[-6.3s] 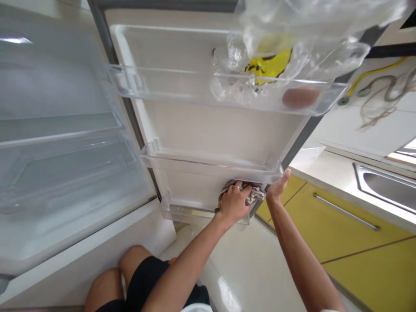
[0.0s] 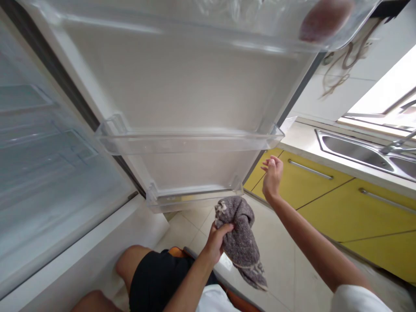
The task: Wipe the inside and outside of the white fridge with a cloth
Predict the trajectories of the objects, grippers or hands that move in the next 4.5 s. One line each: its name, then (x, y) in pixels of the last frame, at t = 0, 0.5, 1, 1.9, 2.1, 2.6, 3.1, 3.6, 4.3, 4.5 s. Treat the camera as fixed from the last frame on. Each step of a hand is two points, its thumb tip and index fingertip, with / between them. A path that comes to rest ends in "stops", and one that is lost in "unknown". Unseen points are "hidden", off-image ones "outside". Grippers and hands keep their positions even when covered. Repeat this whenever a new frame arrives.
grey-brown patterned cloth: (239, 236) (221, 222) (255, 227) (240, 210) (237, 215) (203, 227) (198, 258) (239, 175) (148, 175) (158, 189)
white fridge door: (190, 106) (190, 106) (190, 106) (193, 99) (193, 99) (200, 107) (199, 107) (206, 104) (206, 105) (201, 105)
left hand: (234, 225)/(231, 219) (225, 228)/(216, 214) (278, 282)/(259, 225) (188, 207)/(188, 196) (181, 208)/(189, 197) (176, 212)/(186, 201) (179, 210)/(185, 198) (188, 216)/(191, 205) (189, 222)/(189, 201) (179, 221)/(190, 207)
right hand: (271, 159)/(268, 157) (240, 251)/(227, 232) (252, 243)/(256, 222) (240, 209)/(240, 195) (240, 212)/(239, 201) (207, 222)/(204, 215) (203, 255)/(196, 241) (238, 188)/(244, 171) (158, 184)/(146, 176) (170, 194)/(161, 189)

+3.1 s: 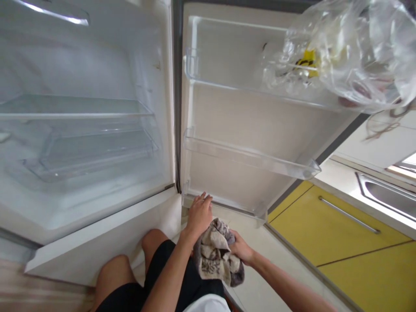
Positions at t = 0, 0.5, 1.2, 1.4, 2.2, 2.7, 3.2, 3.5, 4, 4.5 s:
grey-brown patterned cloth: (217, 252) (268, 187) (192, 171) (194, 184) (259, 182) (274, 196) (253, 199) (231, 194) (181, 199) (182, 205)
white fridge door: (244, 128) (251, 127) (252, 128) (250, 128) (250, 127) (249, 127) (260, 125) stops
left hand: (208, 205)/(214, 198) (214, 213)/(218, 205) (214, 219)/(217, 200) (206, 214)/(218, 205) (207, 211)/(217, 205) (207, 212)/(216, 205) (234, 224)/(226, 203) (225, 218)/(217, 201) (189, 212)/(177, 200) (171, 223)/(167, 205)
right hand: (222, 251)/(217, 237) (265, 199)/(272, 185) (197, 180)/(190, 171) (203, 191)/(196, 185) (272, 187)/(267, 176) (287, 200)/(283, 187) (259, 197)/(264, 193) (231, 195)/(238, 188) (191, 241)/(198, 186) (199, 232)/(204, 175)

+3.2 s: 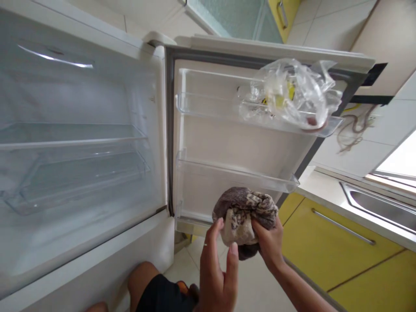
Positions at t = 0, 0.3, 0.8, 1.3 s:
grey-brown patterned cloth: (246, 218) (224, 214) (172, 224) (174, 230)
left hand: (228, 248)/(219, 224) (219, 241)/(211, 223) (181, 237)/(168, 225) (161, 253)/(157, 232)
right hand: (251, 216)/(256, 211) (223, 216)/(230, 207) (183, 272)/(189, 209) (191, 260)/(196, 196)

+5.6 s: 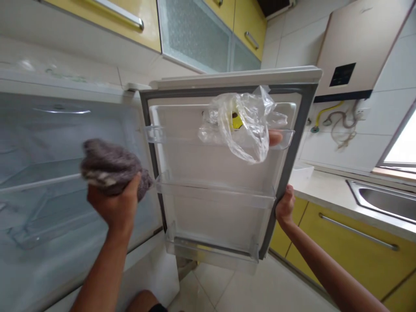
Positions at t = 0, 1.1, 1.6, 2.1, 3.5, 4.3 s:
grey-brown patterned cloth: hidden (235, 186) (175, 166) (202, 166) (198, 173) (104, 232)
white fridge door: (214, 173) (214, 166) (216, 170) (217, 173) (215, 178) (225, 176)
right hand: (291, 187)/(277, 186) (290, 188)/(276, 184) (284, 181)/(271, 179) (284, 181)/(271, 180) (283, 181)/(272, 177) (306, 188)/(303, 184)

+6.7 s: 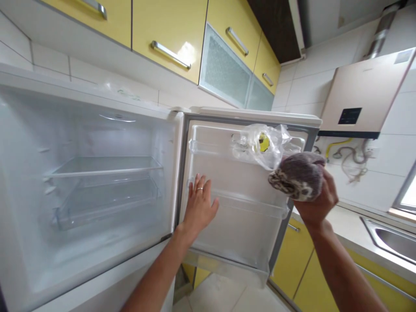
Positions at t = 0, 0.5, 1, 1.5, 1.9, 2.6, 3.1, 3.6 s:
grey-brown patterned cloth: hidden (241, 176) (199, 145) (229, 143) (251, 146) (202, 129) (231, 135) (233, 110)
white fridge door: (237, 191) (240, 203) (239, 193) (238, 192) (238, 194) (235, 192) (236, 196) (239, 196)
left hand: (214, 198)/(211, 182) (215, 203)/(212, 189) (211, 206)/(211, 189) (208, 206)/(210, 189) (209, 206)/(209, 188) (206, 208)/(209, 189) stops

